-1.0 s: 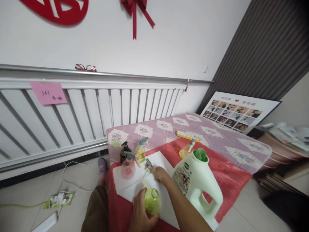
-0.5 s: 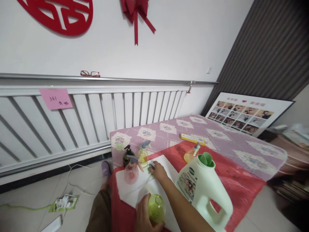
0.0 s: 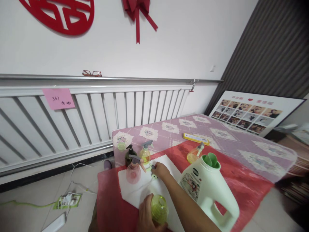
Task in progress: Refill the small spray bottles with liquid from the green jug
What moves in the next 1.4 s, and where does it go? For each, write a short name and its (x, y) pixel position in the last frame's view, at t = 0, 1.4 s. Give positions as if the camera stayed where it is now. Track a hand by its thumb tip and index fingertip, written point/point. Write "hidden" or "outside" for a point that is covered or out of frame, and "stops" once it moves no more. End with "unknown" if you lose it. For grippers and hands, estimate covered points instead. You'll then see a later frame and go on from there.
right hand: (153, 169)/(154, 167) (229, 210)/(230, 202)

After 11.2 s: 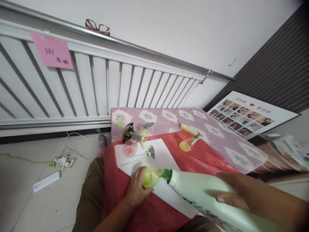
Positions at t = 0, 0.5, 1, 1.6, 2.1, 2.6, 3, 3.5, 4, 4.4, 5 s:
large pale green jug: hidden hidden (213, 198) (213, 199) (213, 200) (214, 201) (214, 201) (214, 201) (200, 174) (194, 162) (189, 162)

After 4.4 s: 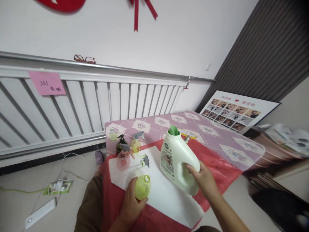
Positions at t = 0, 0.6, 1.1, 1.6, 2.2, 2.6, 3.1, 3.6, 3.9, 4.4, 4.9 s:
gray and green trigger spray head: (145, 161) (145, 161) (146, 160) (145, 159) (144, 159) (143, 159) (156, 149) (174, 156) (156, 166) (147, 169) (148, 172)
right hand: (186, 164)/(187, 161) (191, 180)/(196, 175) (147, 160)/(148, 157) (143, 159)/(145, 155) (143, 160)/(145, 158) (141, 160)/(143, 158) (152, 151)/(155, 148) (169, 160)/(173, 154) (154, 171)/(155, 165) (145, 176)/(145, 170) (147, 179)/(148, 161)

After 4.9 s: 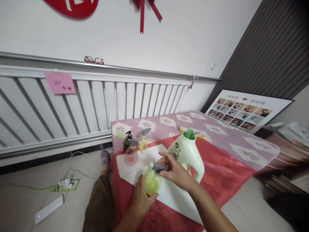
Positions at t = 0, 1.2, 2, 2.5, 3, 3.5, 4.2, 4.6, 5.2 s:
yellow-green ribbed spray bottle: (153, 182) (151, 184) (152, 184) (153, 183) (153, 183) (152, 184) (153, 176) stops
gray and green trigger spray head: (157, 167) (159, 168) (162, 169) (161, 168) (162, 168) (161, 166) (161, 162) stops
left hand: (153, 194)/(145, 174) (152, 195)/(145, 174) (152, 194)/(146, 174) (153, 194)/(146, 173) (152, 194)/(146, 173) (153, 193)/(145, 172) (153, 185)/(147, 166) stops
right hand: (158, 173)/(158, 155) (152, 174)/(158, 171) (158, 176)/(156, 170) (158, 177)/(155, 171) (157, 179)/(156, 171) (158, 175)/(156, 170) (159, 170)/(155, 164) (158, 170)/(154, 164) (152, 167)/(156, 164)

